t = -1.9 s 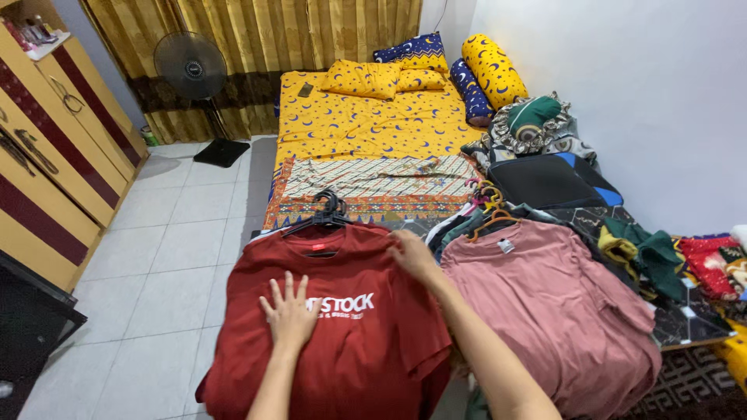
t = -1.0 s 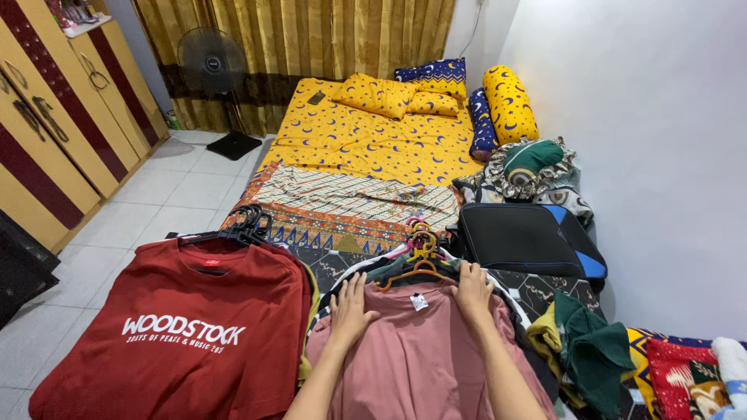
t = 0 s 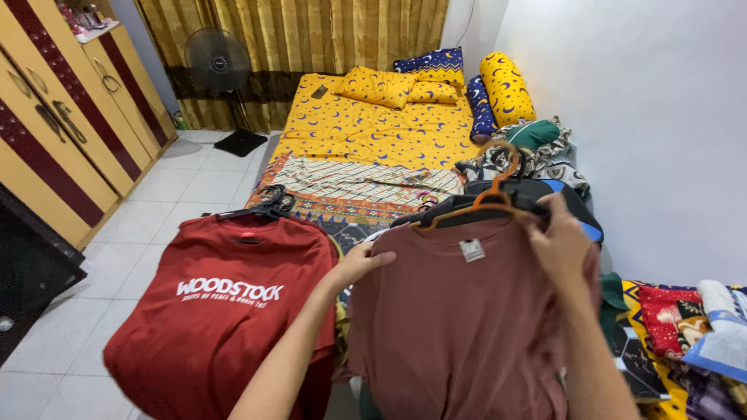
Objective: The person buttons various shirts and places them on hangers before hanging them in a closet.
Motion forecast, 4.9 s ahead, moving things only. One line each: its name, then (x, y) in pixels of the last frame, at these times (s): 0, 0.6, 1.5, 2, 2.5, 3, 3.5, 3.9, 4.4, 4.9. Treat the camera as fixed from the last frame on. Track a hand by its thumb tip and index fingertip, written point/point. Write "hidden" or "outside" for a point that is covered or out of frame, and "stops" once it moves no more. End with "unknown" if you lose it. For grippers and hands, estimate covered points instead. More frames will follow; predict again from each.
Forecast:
pink T-shirt bunch on hangers: (467, 327) (295, 330) (223, 315) (216, 309) stops
left hand: (393, 260)/(396, 249) (213, 253)/(230, 220) (304, 277)/(291, 248) (326, 280)/(314, 256) stops
right hand: (525, 218)/(541, 205) (419, 151)/(449, 140) (312, 245)/(319, 219) (447, 245)/(461, 227) (444, 245)/(452, 227) (444, 249)/(447, 233) (445, 255)/(450, 244) (446, 257)/(454, 242) (443, 259)/(455, 243) (467, 250)/(468, 231)

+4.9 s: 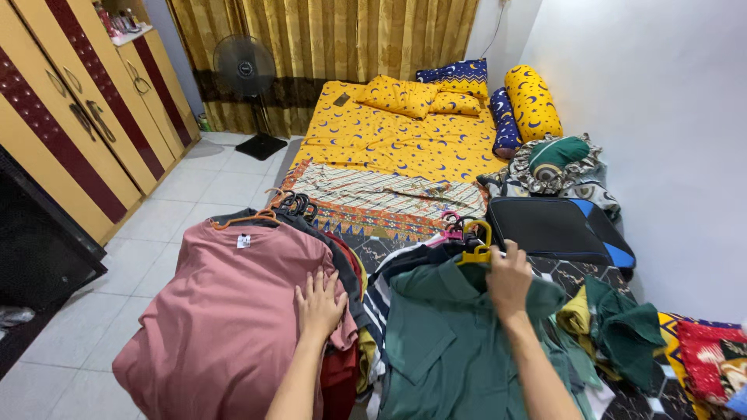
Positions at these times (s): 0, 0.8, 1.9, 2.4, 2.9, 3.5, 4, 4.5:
green polo shirt bunch on hangers: (469, 344) (435, 413) (227, 316) (227, 316) (227, 316) (227, 316) (227, 316) hidden
striped polo shirt bunch on hangers: hidden hidden (461, 357) (461, 357) (463, 325) (479, 332) (481, 363) (258, 283)
left hand: (345, 295)/(334, 271) (328, 330)/(344, 321) (335, 302)/(321, 271) (366, 293)/(350, 265) (370, 295)/(353, 266) (394, 299)/(390, 278) (364, 331)/(372, 306) (122, 188)/(106, 184)
right hand: (493, 271)/(495, 250) (536, 262)/(563, 237) (388, 275)/(395, 253) (470, 281)/(485, 261) (466, 267)/(475, 255) (539, 253)/(556, 246) (535, 244)/(562, 242) (286, 144)/(306, 127)

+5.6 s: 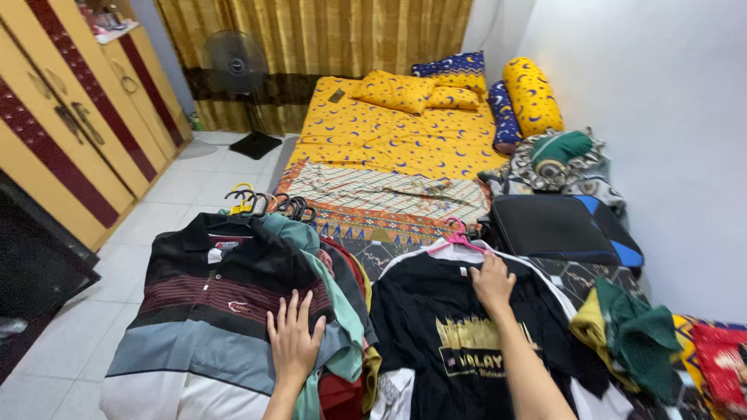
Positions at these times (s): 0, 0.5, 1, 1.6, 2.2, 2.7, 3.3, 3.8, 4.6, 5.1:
black Malaysia T-shirt on pink hanger: (473, 338) (468, 326) (504, 372) outside (193, 376) (210, 347) stops
white button-up shirt on hanger: (394, 391) (394, 391) (394, 391) (394, 391) (394, 391) (394, 391) (476, 344) (474, 347) (474, 342) (469, 348)
left hand: (323, 318)/(307, 292) (318, 316)/(303, 289) (341, 313)/(320, 282) (107, 328)/(136, 291) (235, 301)/(212, 259) (385, 337)/(380, 303) (472, 331)/(471, 313) (492, 313)/(490, 318) (486, 322)/(486, 320) (486, 326)/(486, 313)
right hand: (471, 268)/(488, 250) (486, 253)/(495, 248) (594, 227)/(601, 237) (490, 197)/(510, 204) (285, 298)/(293, 260) (463, 341)/(471, 328) (488, 329)/(494, 327) (493, 328)/(496, 330) (504, 324)/(501, 326) (489, 317)/(493, 314)

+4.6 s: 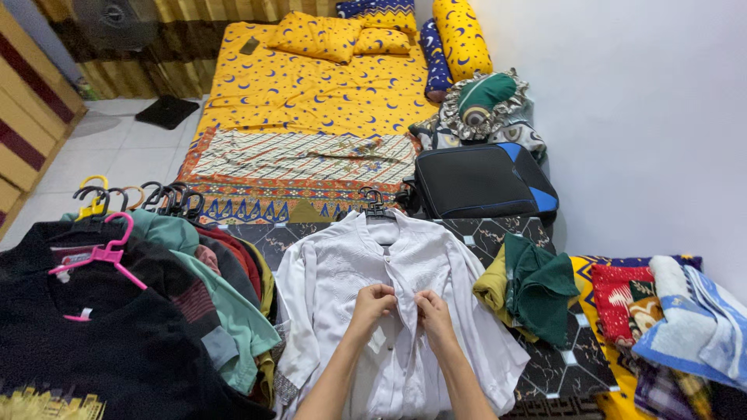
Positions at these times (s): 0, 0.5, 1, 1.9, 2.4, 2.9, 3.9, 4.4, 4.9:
white button-up shirt on hanger: (397, 313) (407, 323) (404, 322) (399, 321) (402, 320) (406, 324) (418, 364) (409, 396) (409, 393)
left hand: (395, 299)/(396, 296) (394, 303)/(395, 289) (386, 293)/(383, 286) (389, 286)/(388, 285) (391, 284)/(389, 287) (388, 291)/(385, 287) (394, 358)/(390, 354) stops
right hand: (415, 297)/(413, 299) (398, 293)/(403, 289) (411, 286)/(414, 288) (399, 287)/(396, 287) (394, 289)/(396, 288) (399, 291)/(396, 291) (416, 343)/(411, 341) (404, 358)/(411, 358) (407, 352)/(412, 351)

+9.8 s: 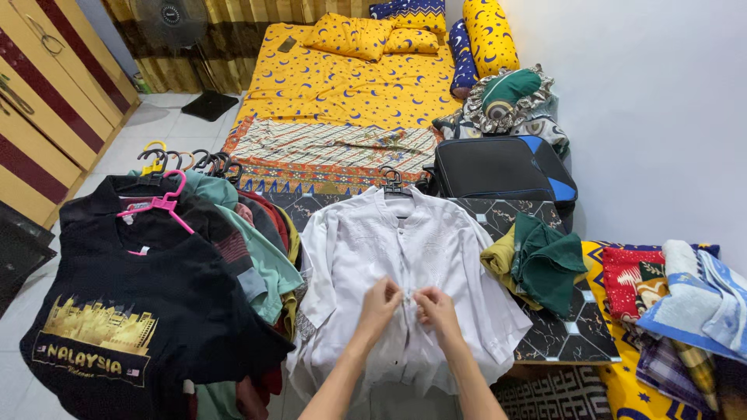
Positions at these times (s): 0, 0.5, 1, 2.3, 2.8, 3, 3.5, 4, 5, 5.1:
left hand: (400, 294)/(394, 294) (313, 263)/(312, 257) (282, 213)/(279, 215) (388, 313)/(391, 310) (394, 312)/(393, 308) (398, 309)/(399, 308) (398, 296)/(394, 285) (408, 305)/(401, 309) (402, 315)/(403, 309) (401, 315)/(405, 309)
right hand: (415, 295)/(416, 295) (480, 268)/(482, 269) (505, 221)/(505, 224) (414, 305)/(416, 307) (417, 309)/(421, 306) (415, 305)/(422, 305) (417, 305)/(418, 305) stops

